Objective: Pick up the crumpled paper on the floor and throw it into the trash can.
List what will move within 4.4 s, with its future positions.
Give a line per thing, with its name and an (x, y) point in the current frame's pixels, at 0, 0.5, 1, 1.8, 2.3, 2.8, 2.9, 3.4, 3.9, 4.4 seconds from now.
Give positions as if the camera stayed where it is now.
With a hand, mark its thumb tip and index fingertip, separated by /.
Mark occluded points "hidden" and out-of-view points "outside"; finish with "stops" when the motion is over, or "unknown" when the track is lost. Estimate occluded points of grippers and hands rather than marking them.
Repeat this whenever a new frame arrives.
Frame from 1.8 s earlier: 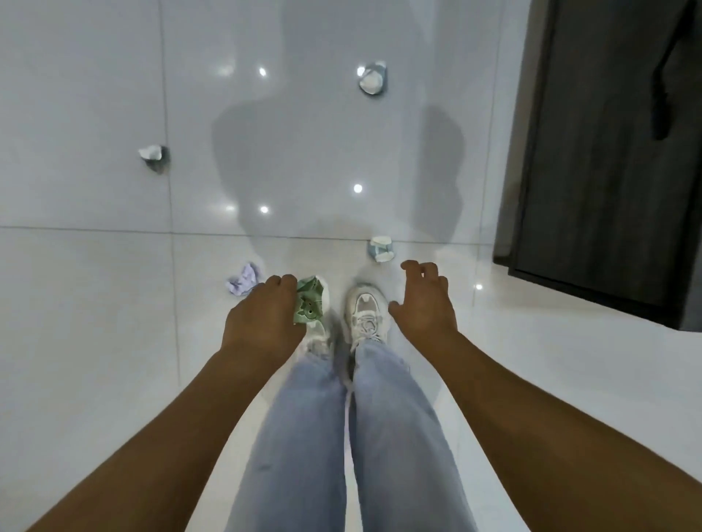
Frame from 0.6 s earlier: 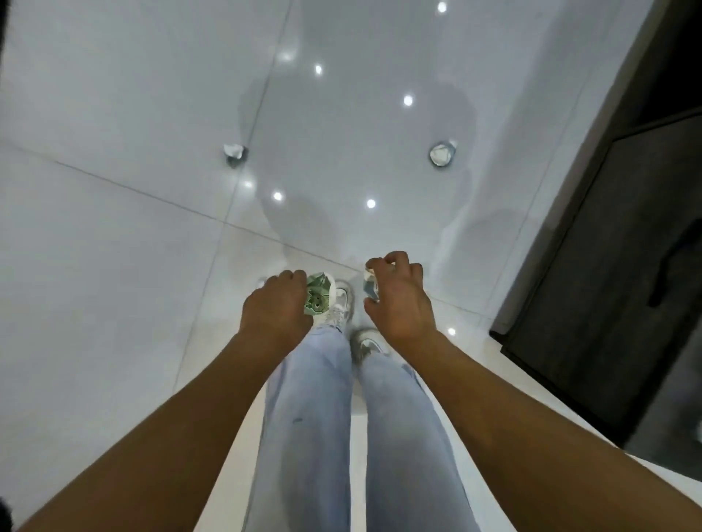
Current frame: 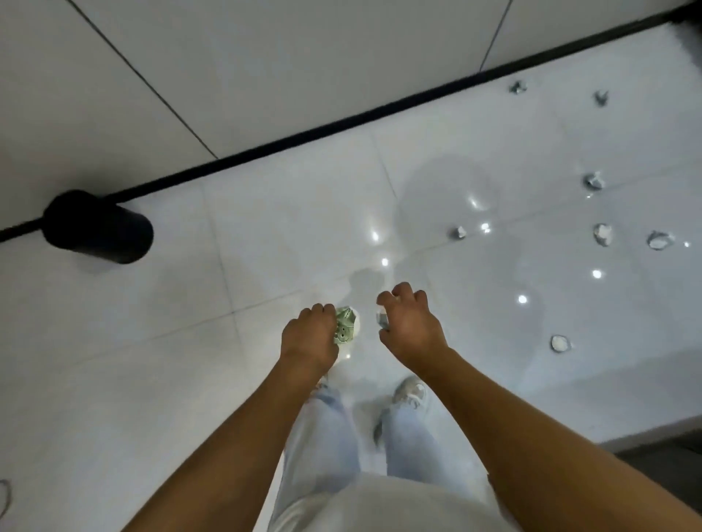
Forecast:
crumpled green paper cup: (346, 325) (74, 364) outside outside outside outside hidden hidden hidden hidden
crushed blue-white paper cup: (383, 318) (115, 334) outside outside hidden hidden hidden hidden hidden hidden
left hand: (328, 335)/(328, 315) (62, 380)/(59, 354) outside outside outside outside outside (40, 213)/(54, 207) (187, 247)/(201, 241) (285, 230)/(296, 226)
right hand: (391, 323)/(383, 296) (107, 344)/(101, 323) outside outside outside (5, 201)/(20, 189) (6, 202)/(22, 190) (69, 214)/(87, 203) (222, 273)/(244, 264) (308, 278)/(329, 279)

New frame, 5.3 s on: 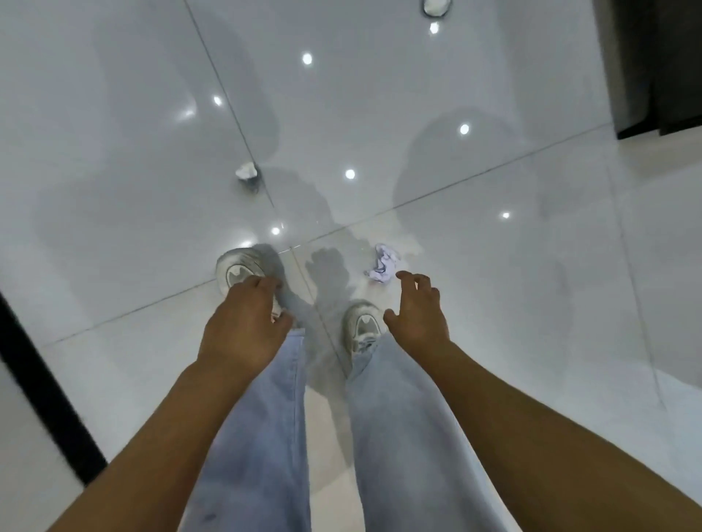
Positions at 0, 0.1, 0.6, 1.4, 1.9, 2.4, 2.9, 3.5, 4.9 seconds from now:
crumpled purple paper: (384, 264) (384, 264) (358, 262) (151, 133) (161, 160) (192, 217) outside hidden outside
small crumpled white paper cup: (247, 172) (247, 172) (247, 172) (247, 172) (247, 172) (248, 197) (34, 151) hidden outside
left hand: (289, 302)/(279, 275) (284, 277)/(278, 251) (288, 240)/(288, 222) (157, 141)/(159, 128) (162, 163)/(156, 156) (194, 214)/(189, 212) outside unknown
right hand: (391, 310)/(401, 273) (379, 292)/(392, 257) (350, 271)/(363, 244) (126, 164)/(126, 70) (234, 168)/(228, 130) (254, 194)/(241, 187) (24, 134)/outside unknown

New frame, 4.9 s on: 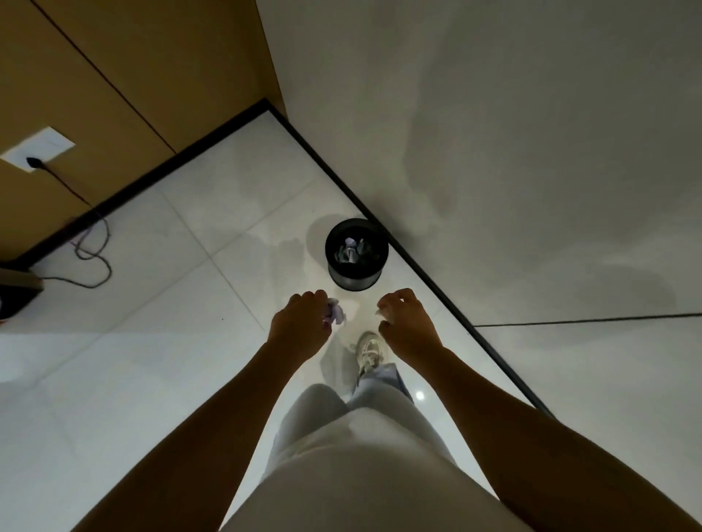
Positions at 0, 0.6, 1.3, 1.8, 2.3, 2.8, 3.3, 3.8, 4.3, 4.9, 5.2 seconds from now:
crumpled purple paper: (333, 313) (300, 244) (361, 227) hidden hidden hidden hidden hidden hidden hidden hidden
small crumpled white paper cup: (381, 312) (353, 229) hidden hidden hidden hidden hidden hidden hidden hidden hidden
left hand: (324, 313)/(328, 308) (299, 244)/(298, 237) (352, 237)/(354, 221) (373, 268)/(381, 259) (446, 500)/(456, 486) outside outside outside outside outside outside
right hand: (388, 321)/(381, 306) (352, 235)/(359, 220) (376, 257)/(387, 247) (385, 296)/(402, 286) outside outside outside outside outside outside outside

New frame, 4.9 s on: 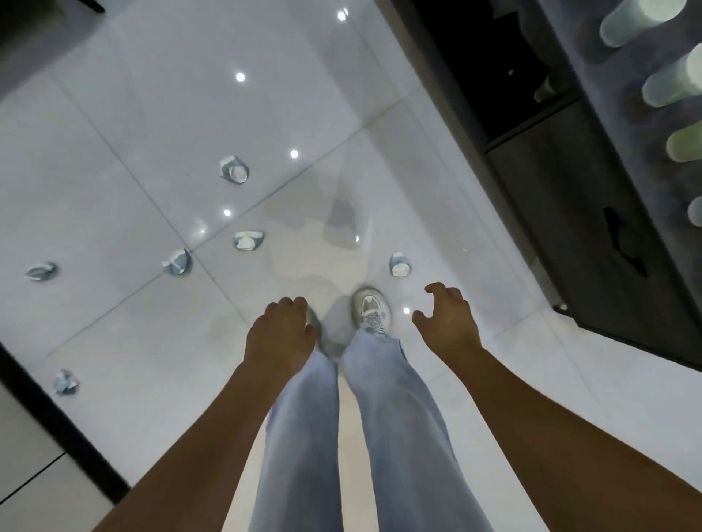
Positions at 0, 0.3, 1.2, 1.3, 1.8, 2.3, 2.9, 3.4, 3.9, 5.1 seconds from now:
crushed blue-white cup with round base: (399, 265) (399, 265) (348, 280) (332, 284) (256, 303) (186, 307) (184, 269) (206, 263) (100, 279) outside
crushed blue-white paper cup: (248, 240) (248, 240) (248, 240) (248, 240) (248, 240) (248, 240) (248, 240) (243, 248) (112, 265) outside
left hand: (310, 316)/(302, 305) (331, 284)/(329, 273) (329, 280)/(329, 267) (320, 286)/(321, 267) (253, 307)/(252, 302) (170, 309)/(171, 310) (174, 274)/(173, 278) (197, 268)/(198, 266) (86, 282)/(86, 282) outside
right hand: (417, 311)/(427, 287) (403, 277)/(411, 261) (348, 288)/(347, 265) (336, 295)/(332, 272) (263, 307)/(252, 295) (204, 302)/(180, 272) (223, 246)/(208, 227) (248, 254)/(235, 242) (124, 279)/(99, 261) outside

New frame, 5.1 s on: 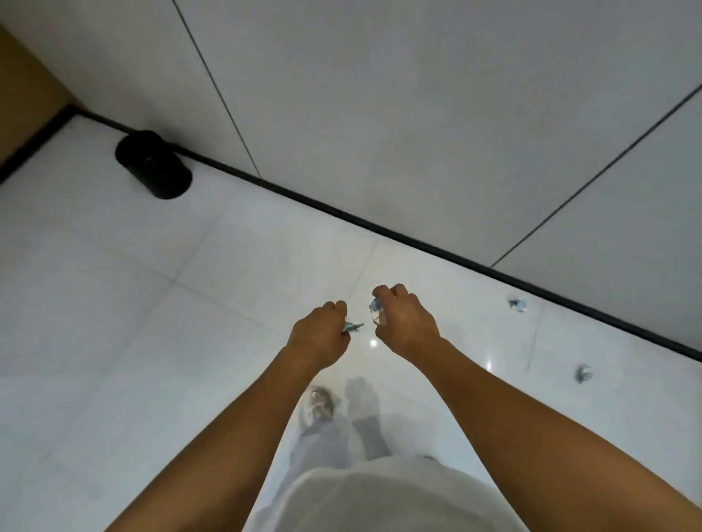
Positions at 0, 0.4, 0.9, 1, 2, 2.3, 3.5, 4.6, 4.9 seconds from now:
crushed blue-white cup with round base: (351, 327) (189, 284) (113, 175) (94, 160) (13, 70) (19, 74) hidden hidden hidden
crushed blue-white paper cup: (377, 309) (213, 260) (132, 157) (113, 139) (51, 64) (55, 66) hidden hidden hidden
left hand: (345, 327)/(341, 315) (180, 284)/(181, 275) (107, 174)/(106, 173) (89, 158)/(88, 159) (8, 67)/(9, 72) (14, 71)/(16, 76) (57, 80)/(64, 82) (166, 183)/(186, 188) (257, 198)/(274, 204)
right hand: (385, 323)/(374, 298) (217, 269)/(208, 251) (137, 163)/(126, 153) (118, 144)/(107, 134) (48, 67)/(53, 60) (50, 70)/(60, 65) (74, 88)/(92, 86) (154, 222)/(179, 234) (246, 237)/(270, 252)

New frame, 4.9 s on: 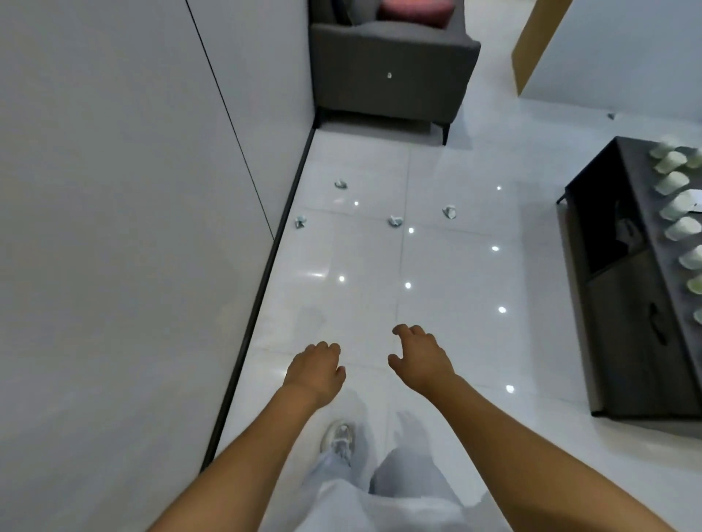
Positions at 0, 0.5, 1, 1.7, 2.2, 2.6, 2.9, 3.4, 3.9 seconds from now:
crumpled blue-white paper wad: (301, 223) (301, 223) (301, 223) (301, 223) (301, 223) (300, 226) (315, 216) (331, 172) (323, 144)
left hand: (342, 360)/(335, 350) (364, 219)/(357, 219) (326, 154)/(320, 158) (300, 155)/(297, 159) (299, 219)/(296, 220) (300, 223)/(298, 223) (313, 209)/(311, 206) (332, 166)/(335, 163) (322, 140)/(321, 139)
right hand: (392, 353)/(395, 327) (411, 216)/(412, 204) (366, 149)/(365, 143) (322, 159)/(323, 155) (312, 218)/(309, 213) (303, 222)/(300, 218) (318, 214)/(315, 206) (331, 170)/(332, 161) (331, 143)/(333, 136)

